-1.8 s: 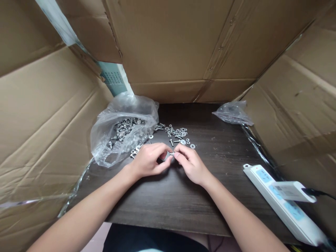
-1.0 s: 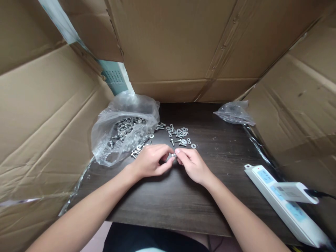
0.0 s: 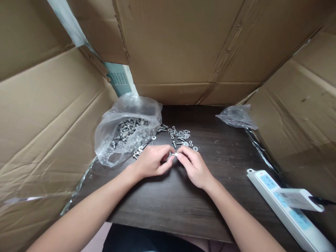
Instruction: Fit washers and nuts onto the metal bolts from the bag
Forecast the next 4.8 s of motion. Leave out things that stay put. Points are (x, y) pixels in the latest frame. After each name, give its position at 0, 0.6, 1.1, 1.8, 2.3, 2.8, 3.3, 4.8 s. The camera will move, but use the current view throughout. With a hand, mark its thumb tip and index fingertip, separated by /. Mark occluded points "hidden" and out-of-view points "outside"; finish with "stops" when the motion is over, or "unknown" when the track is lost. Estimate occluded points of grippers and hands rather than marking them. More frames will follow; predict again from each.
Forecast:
left hand: (172, 158)/(173, 156) (173, 156)/(174, 152) (174, 156)/(175, 152) (174, 157)/(176, 154) (173, 156)/(174, 153) (172, 153)/(173, 150) (171, 151)/(172, 148) (173, 154)/(174, 150)
right hand: (177, 153)/(180, 162) (177, 152)/(179, 159) (178, 153)/(181, 160) (178, 151)/(184, 162) (180, 149)/(180, 158) (179, 149)/(177, 157) (178, 151)/(176, 149) (177, 150)/(180, 159)

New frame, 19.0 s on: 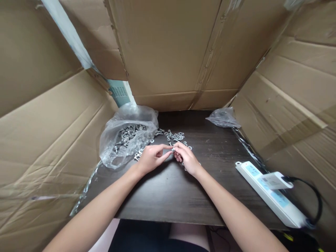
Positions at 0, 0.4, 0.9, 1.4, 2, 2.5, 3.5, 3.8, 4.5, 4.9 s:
small silver bolt: (173, 150) (173, 150) (173, 150) (138, 130) hidden hidden hidden hidden hidden hidden
small silver nut: (173, 150) (174, 150) (173, 150) (138, 130) hidden hidden hidden hidden hidden hidden
small silver bolt: hidden hidden hidden hidden hidden (160, 147) (171, 155) (170, 154) (170, 150) (170, 149)
left hand: (170, 153)/(172, 149) (171, 153)/(172, 149) (171, 153)/(171, 149) (139, 129)/(134, 136) (157, 150)/(158, 144) (160, 150)/(163, 144) (174, 158)/(171, 154) (169, 155)/(168, 154) (169, 152)/(168, 151) (169, 152)/(169, 147)
right hand: (173, 147)/(175, 154) (173, 145)/(176, 155) (173, 148)/(176, 155) (181, 140)/(177, 145) (179, 146)/(178, 146) (184, 147)/(183, 147) (181, 145)/(181, 144) (181, 147)/(179, 145) (173, 149)/(169, 149) (173, 149)/(169, 151)

